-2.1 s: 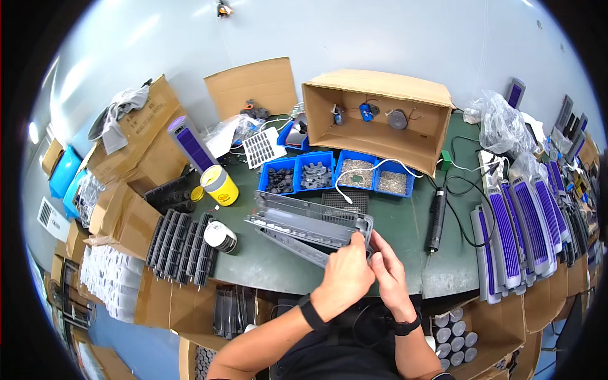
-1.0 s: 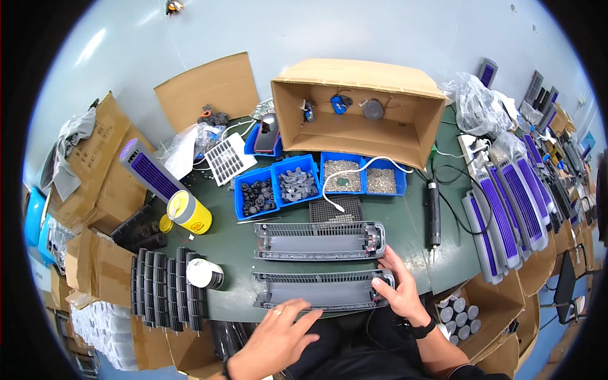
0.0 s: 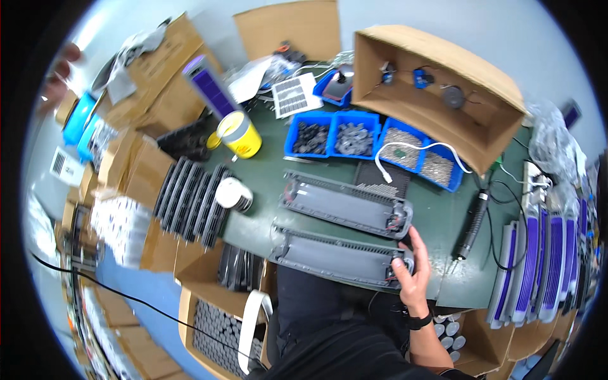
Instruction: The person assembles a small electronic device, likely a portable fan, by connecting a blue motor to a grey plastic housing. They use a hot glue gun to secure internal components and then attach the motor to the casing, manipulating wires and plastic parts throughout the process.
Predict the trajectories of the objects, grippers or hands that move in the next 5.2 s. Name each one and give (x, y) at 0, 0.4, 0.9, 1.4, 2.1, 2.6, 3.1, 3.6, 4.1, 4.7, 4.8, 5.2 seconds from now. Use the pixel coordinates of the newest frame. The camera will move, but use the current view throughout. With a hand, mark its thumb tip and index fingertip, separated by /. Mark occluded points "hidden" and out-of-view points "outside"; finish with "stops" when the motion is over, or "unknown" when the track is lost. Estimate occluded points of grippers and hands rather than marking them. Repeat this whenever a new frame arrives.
grey plastic fan housing: (346, 205) (350, 205) (359, 208) (356, 209) (357, 208) (357, 207) (357, 209) (361, 210) (360, 206) (354, 209) (357, 208) (359, 203)
grey plastic fan housing: (340, 258) (349, 264) (351, 255) (347, 248) (346, 245) (347, 245) (348, 247) (352, 248) (352, 245) (344, 246) stops
black cylindrical fan rotor: (205, 202) (205, 202) (205, 202) (205, 202) (205, 202) (205, 202) (205, 202) (205, 202) (205, 202) (208, 178) (215, 162) (369, 201)
black cylindrical fan rotor: (216, 217) (216, 217) (216, 217) (216, 217) (216, 217) (216, 217) (216, 217) (216, 217) (228, 200) (201, 199) (197, 189) (330, 192)
left hand: (121, 173)/(122, 127) (334, 224)/(348, 215) (341, 224)/(359, 220) (331, 237)/(345, 219) (294, 212)/(307, 202) (271, 233)/(286, 225) (286, 249)/(278, 235) (267, 259)/(257, 228) (233, 225)/(206, 204) (209, 230)/(193, 209) (204, 219)/(188, 195) (293, 203)/(311, 178)
right hand: (395, 261)/(412, 228) (392, 270)/(421, 226) (400, 262)/(430, 223) (399, 261)/(422, 224) (400, 262)/(419, 221) (403, 261)/(423, 220) (404, 264)/(424, 225) (410, 260)/(428, 220) (410, 258)/(428, 217) (402, 261)/(419, 221) (402, 262)/(419, 221) (396, 259)/(412, 217)

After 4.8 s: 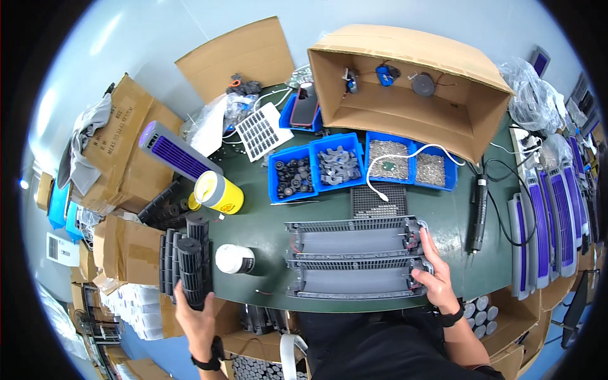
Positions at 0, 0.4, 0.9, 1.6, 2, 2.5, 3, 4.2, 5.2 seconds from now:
grey plastic fan housing: (355, 238) (357, 236) (366, 234) (375, 233) (375, 232) (378, 232) (374, 235) (374, 233) hidden
grey plastic fan housing: (357, 278) (356, 279) (369, 282) (380, 282) (380, 280) (387, 277) (388, 276) (374, 281) hidden
black cylindrical fan rotor: (199, 239) (368, 231) (362, 235) (358, 238) (358, 238) (358, 238) (358, 238) (362, 234) (357, 235)
black cylindrical fan rotor: (192, 272) (323, 238) (335, 250) (351, 277) (352, 276) (361, 275) (367, 276) (358, 276) (358, 276)
left hand: (211, 296)/(186, 279) (291, 259)/(300, 229) (304, 270)/(307, 239) (330, 297)/(314, 270) (332, 294)/(317, 270) (340, 288)/(327, 268) (347, 290)/(336, 272) (328, 247)/(327, 226) (326, 248)/(320, 229)
right hand: (416, 275)/(421, 230) (409, 275)/(413, 230) (403, 273)/(411, 230) (410, 263)/(408, 229) (409, 263)/(407, 229) (416, 266)/(409, 231) (423, 266)/(410, 231) (411, 263)/(407, 232) unknown

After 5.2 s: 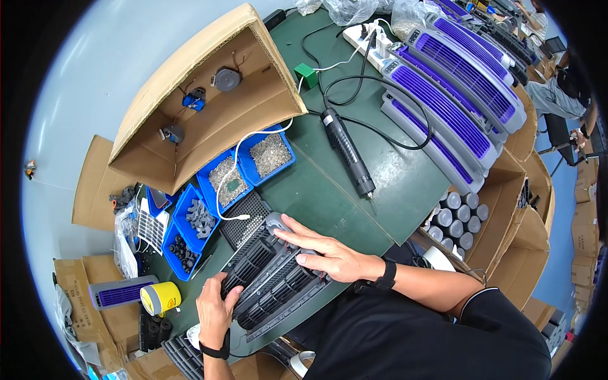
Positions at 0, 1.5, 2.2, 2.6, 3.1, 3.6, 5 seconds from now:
grey plastic fan housing: hidden (246, 261) (249, 259) (255, 261) (255, 262) (249, 258) (267, 246)
grey plastic fan housing: hidden (280, 296) (278, 292) (281, 294) (280, 294) (280, 292) (295, 280)
black cylindrical fan rotor: (246, 266) (251, 262) (251, 258) (256, 259) (257, 259) (251, 258) (260, 251)
left hand: (241, 288)/(225, 277) (251, 281)/(230, 272) (252, 278)/(230, 268) (255, 277)/(235, 266) (256, 277)/(237, 266) (246, 275)/(233, 262) (196, 253)/(193, 244)

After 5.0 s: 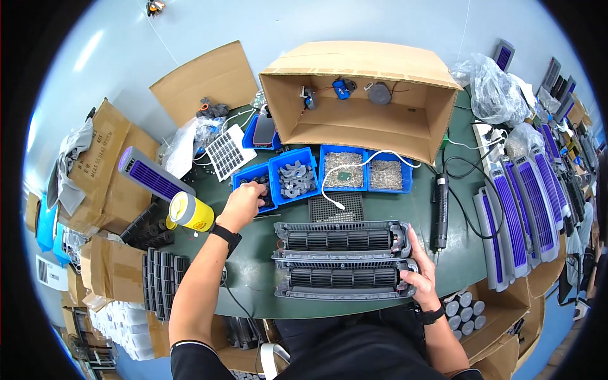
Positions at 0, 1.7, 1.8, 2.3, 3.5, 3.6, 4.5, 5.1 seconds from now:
small black round bushing: hidden hidden hidden hidden hidden hidden (272, 230) (285, 242)
left hand: (260, 202)/(263, 193) (286, 282)/(280, 269) (286, 280)/(282, 270) (286, 279)/(282, 270) (262, 272)/(259, 256) (254, 237)/(254, 223) (270, 235)/(272, 226) (284, 246)/(281, 237)

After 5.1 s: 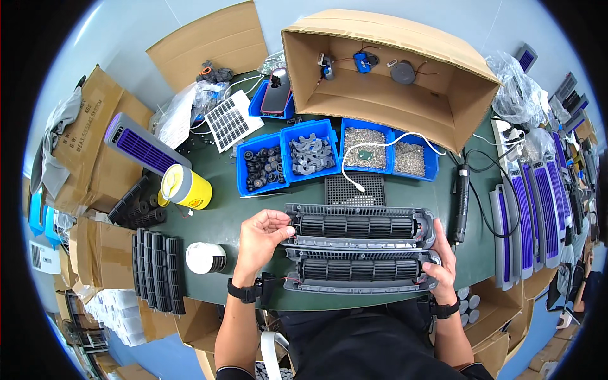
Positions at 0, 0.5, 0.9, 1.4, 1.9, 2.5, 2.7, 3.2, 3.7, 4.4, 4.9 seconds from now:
small grey plastic clamp: hidden hidden hidden hidden hidden hidden hidden (255, 260) (260, 274) (293, 269) (300, 266)
left hand: (290, 229)/(287, 219) (291, 227)/(289, 219) (295, 225)/(293, 216) (296, 226)/(294, 217) (293, 195)/(294, 176) (317, 165)/(322, 155) (312, 156)/(315, 145) (261, 266)/(253, 249) (253, 282)/(250, 271) (291, 274)/(287, 263) (297, 270)/(298, 259)

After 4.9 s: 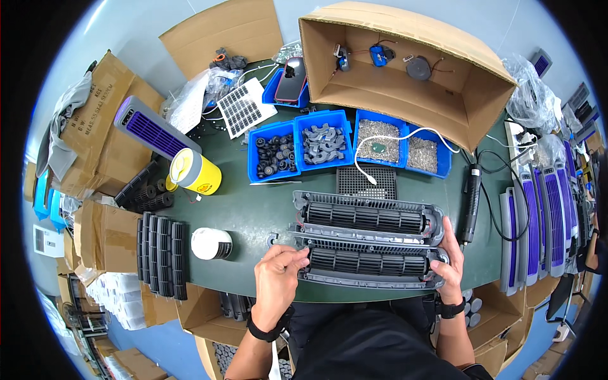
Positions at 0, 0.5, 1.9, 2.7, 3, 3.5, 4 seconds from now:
small grey plastic clamp: (273, 238) (273, 238) (300, 209) (304, 214) (305, 214) (313, 215) (311, 218)
left hand: (304, 261)/(305, 250) (273, 210)/(273, 203) (292, 215)/(299, 203) (299, 215)/(304, 206) (300, 215)/(305, 206) (307, 217)/(312, 210) (351, 261)/(355, 243)

